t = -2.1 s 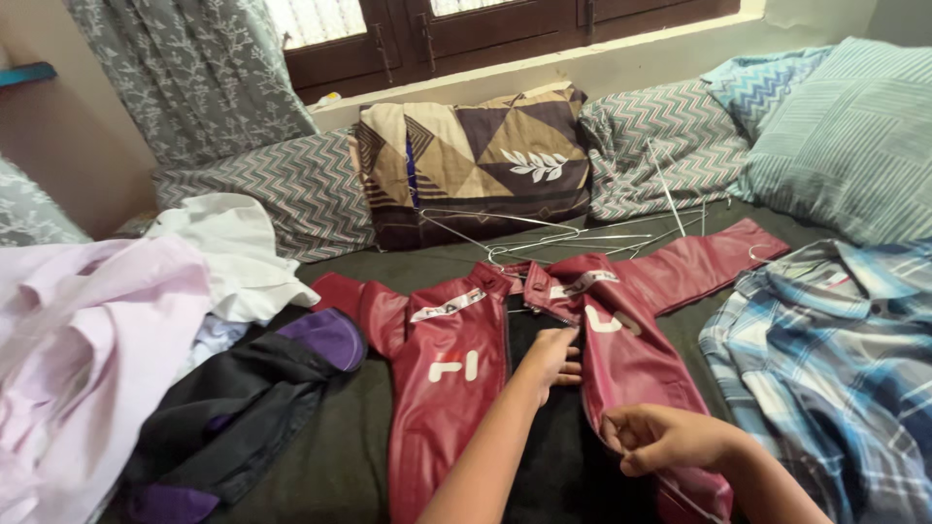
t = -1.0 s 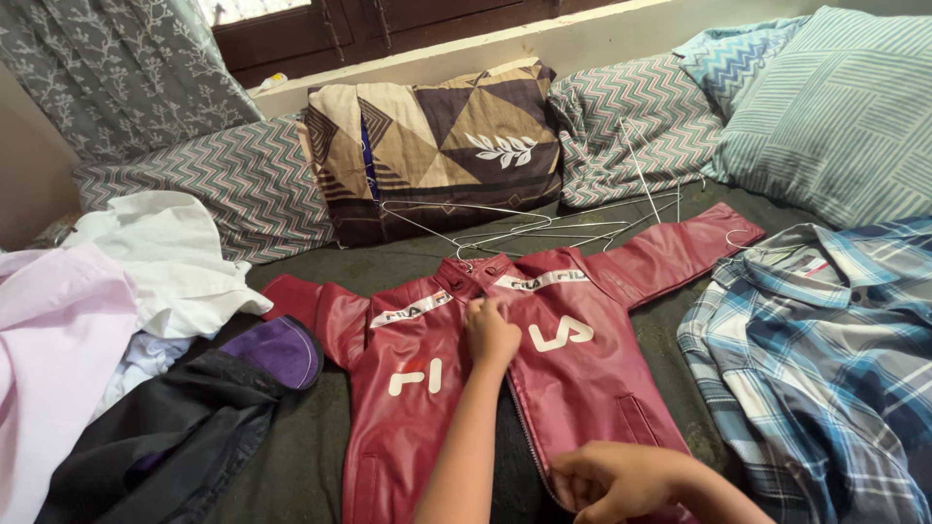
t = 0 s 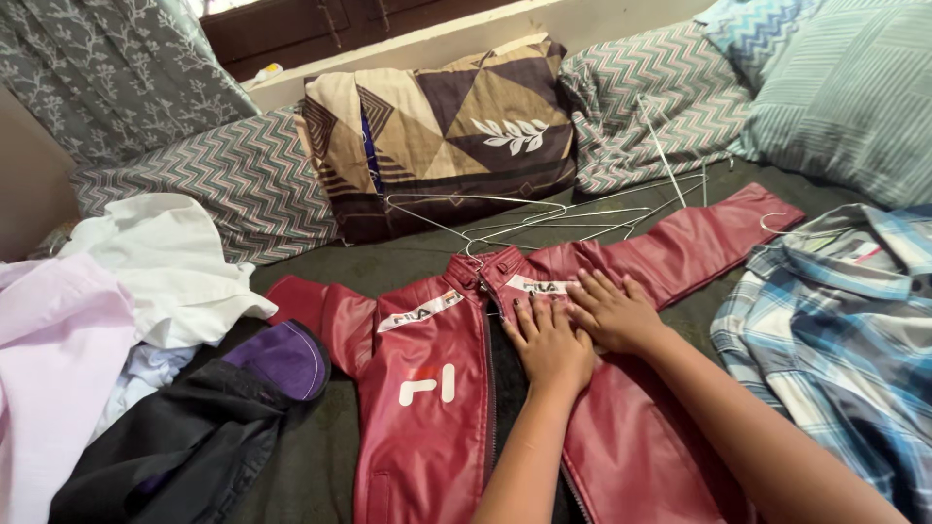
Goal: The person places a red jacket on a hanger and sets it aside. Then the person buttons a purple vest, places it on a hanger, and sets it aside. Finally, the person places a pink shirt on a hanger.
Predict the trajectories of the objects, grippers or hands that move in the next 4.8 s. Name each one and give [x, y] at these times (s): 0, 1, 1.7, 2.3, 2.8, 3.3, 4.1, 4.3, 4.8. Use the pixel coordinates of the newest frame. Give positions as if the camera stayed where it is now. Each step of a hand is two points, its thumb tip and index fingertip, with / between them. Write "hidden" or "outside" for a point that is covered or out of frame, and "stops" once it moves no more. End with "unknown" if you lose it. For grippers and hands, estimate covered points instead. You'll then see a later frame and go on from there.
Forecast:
red FILA jacket: [510, 378] [505, 388] [510, 408] [500, 435] [522, 427] [502, 421] [510, 390] [501, 387] [499, 384]
left hand: [581, 325]/[552, 297] [578, 488]/[573, 412] outside/[511, 480] outside outside [482, 461]/[450, 403] [364, 346]/[342, 363] [339, 340]/[329, 355] [343, 352]/[313, 333]
right hand: [583, 323]/[568, 296] [586, 369]/[588, 327] [521, 458]/[515, 405] [484, 521]/[467, 498] outside [452, 466]/[442, 431] [393, 389]/[390, 349] [389, 387]/[385, 348] [400, 366]/[403, 335]

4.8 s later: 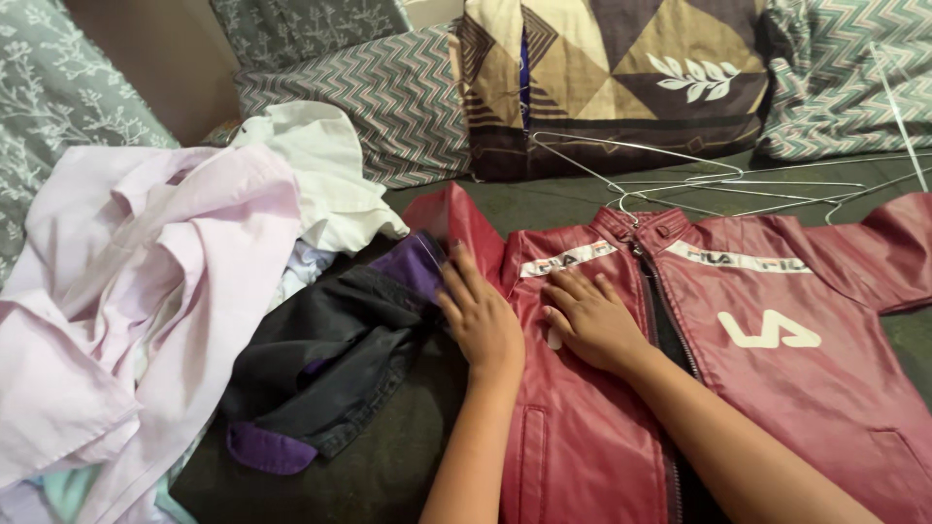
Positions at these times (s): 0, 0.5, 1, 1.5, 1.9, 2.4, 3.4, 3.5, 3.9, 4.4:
red FILA jacket: [663, 357] [670, 361] [686, 376] [690, 373] [675, 366] [679, 366] [670, 349] [669, 348] [683, 361] [700, 384]
left hand: [494, 287]/[468, 262] [559, 332]/[549, 295] [578, 345]/[566, 312] [620, 380]/[608, 335] [619, 380]/[603, 334] [622, 383]/[605, 335] [623, 384]/[605, 336] [620, 384]/[603, 336] [623, 383]/[607, 334] [633, 376]/[604, 327]
right hand: [548, 314]/[550, 283] [560, 309]/[573, 273] [609, 370]/[634, 327] [667, 321]/[665, 320] [656, 293]/[658, 292] [656, 273]/[659, 274] [638, 253]/[658, 239] [635, 254]/[657, 241] [649, 291]/[661, 261] [757, 397]/[777, 320]

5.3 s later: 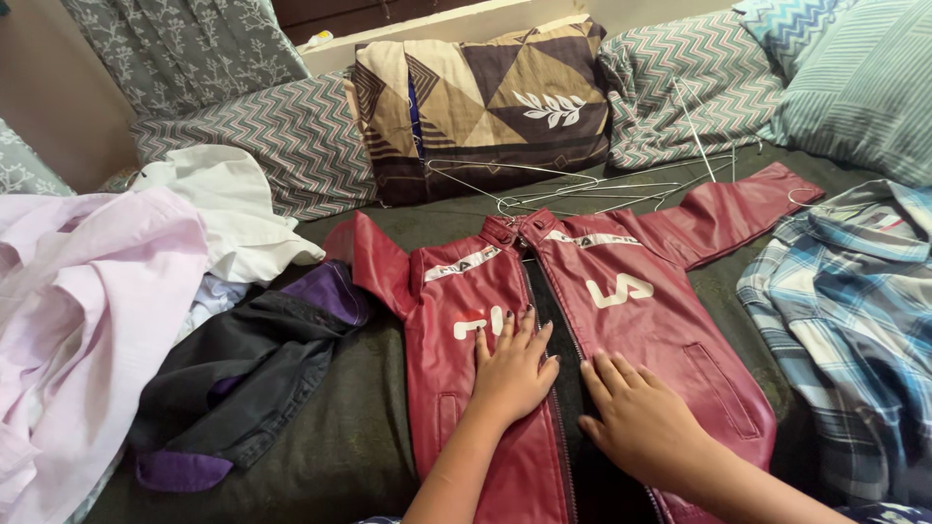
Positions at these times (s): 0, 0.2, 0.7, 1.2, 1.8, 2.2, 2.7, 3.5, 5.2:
red FILA jacket: [561, 342] [559, 347] [574, 354] [565, 341] [549, 338] [558, 337] [558, 331] [549, 297] hidden
left hand: [555, 361]/[546, 323] [554, 362]/[543, 325] [582, 367]/[605, 344] [585, 372]/[599, 362] [585, 372]/[598, 360] [574, 362]/[585, 340] [563, 288]/[523, 256] [494, 226]/[485, 222] unknown
right hand: [581, 421]/[583, 357] [633, 462]/[625, 414] [633, 444]/[611, 417] [614, 321]/[616, 281] [596, 315]/[605, 278] [596, 360]/[601, 322] [591, 365]/[598, 327] [584, 360]/[588, 318] outside

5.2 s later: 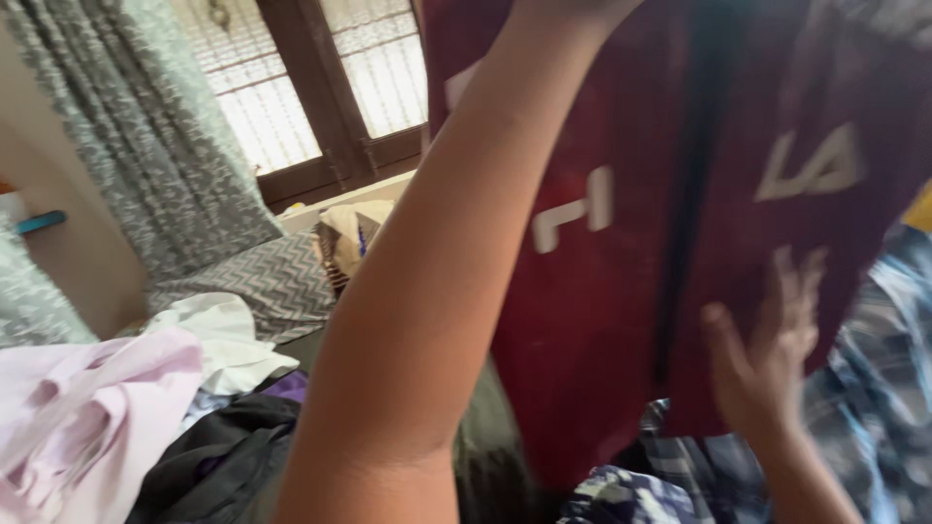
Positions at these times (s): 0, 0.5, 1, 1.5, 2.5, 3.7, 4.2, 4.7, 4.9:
red FILA jacket: [677, 218] outside [886, 351] [723, 322] [429, 359] stops
purple vest with black lining: [226, 451] [226, 451] [226, 451] [226, 451] [226, 451] [374, 386] [406, 378] [414, 363] [435, 396]

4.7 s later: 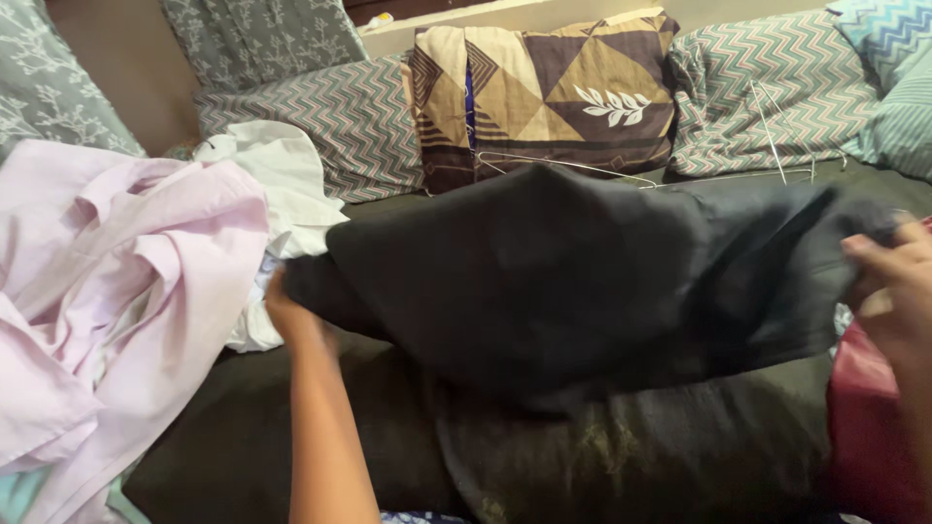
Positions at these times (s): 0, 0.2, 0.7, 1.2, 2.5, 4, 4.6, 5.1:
purple vest with black lining: [568, 284] [564, 323] [584, 313] [637, 342] [645, 365] [607, 348] [578, 337] [584, 325]
left hand: [293, 272]/[297, 257] [313, 293]/[303, 267] [530, 402]/[533, 331] [496, 351]/[487, 318] [323, 314]/[309, 310] [378, 415]/[380, 389] [454, 327]/[426, 304] [538, 338]/[529, 306]
right hand: [835, 246]/[822, 244] [775, 284]/[791, 270] [700, 393]/[673, 342] [727, 330]/[748, 278] outside [931, 258]/[911, 230] [633, 320]/[636, 290] [552, 373]/[553, 332]

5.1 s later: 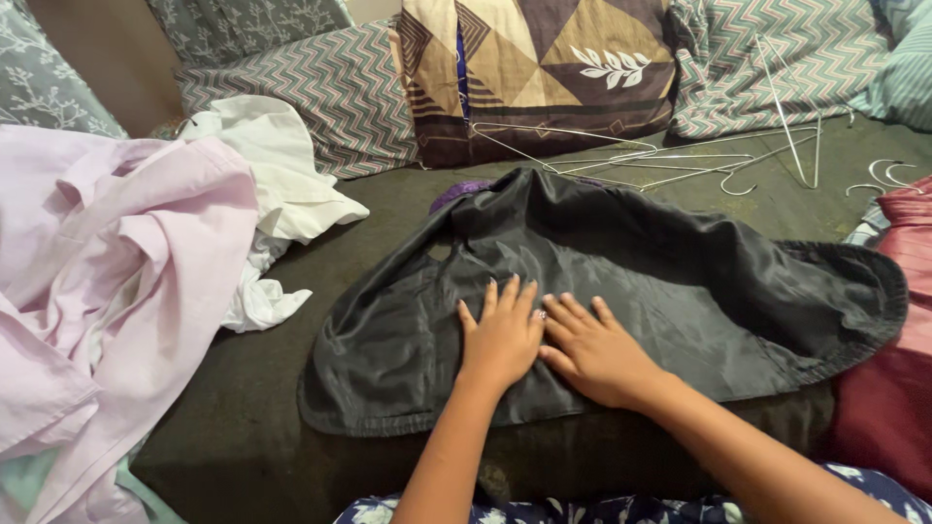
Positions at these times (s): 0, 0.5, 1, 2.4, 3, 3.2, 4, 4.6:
purple vest with black lining: [575, 298] [574, 309] [562, 304] [555, 308] [559, 310] [569, 299] [566, 309] [561, 311]
left hand: [531, 317]/[521, 285] [484, 311]/[462, 283] [481, 311]/[459, 289] [544, 228]/[536, 214] [539, 236]/[533, 227] [544, 234]/[536, 219] [509, 222]/[488, 213] [506, 220]/[479, 215]
right hand: [546, 351]/[546, 310] [649, 286]/[655, 254] [641, 293]/[642, 256] [586, 221]/[615, 206] [624, 179]/[629, 175] [614, 174]/[629, 154] [603, 203]/[612, 182] [543, 225]/[549, 201]

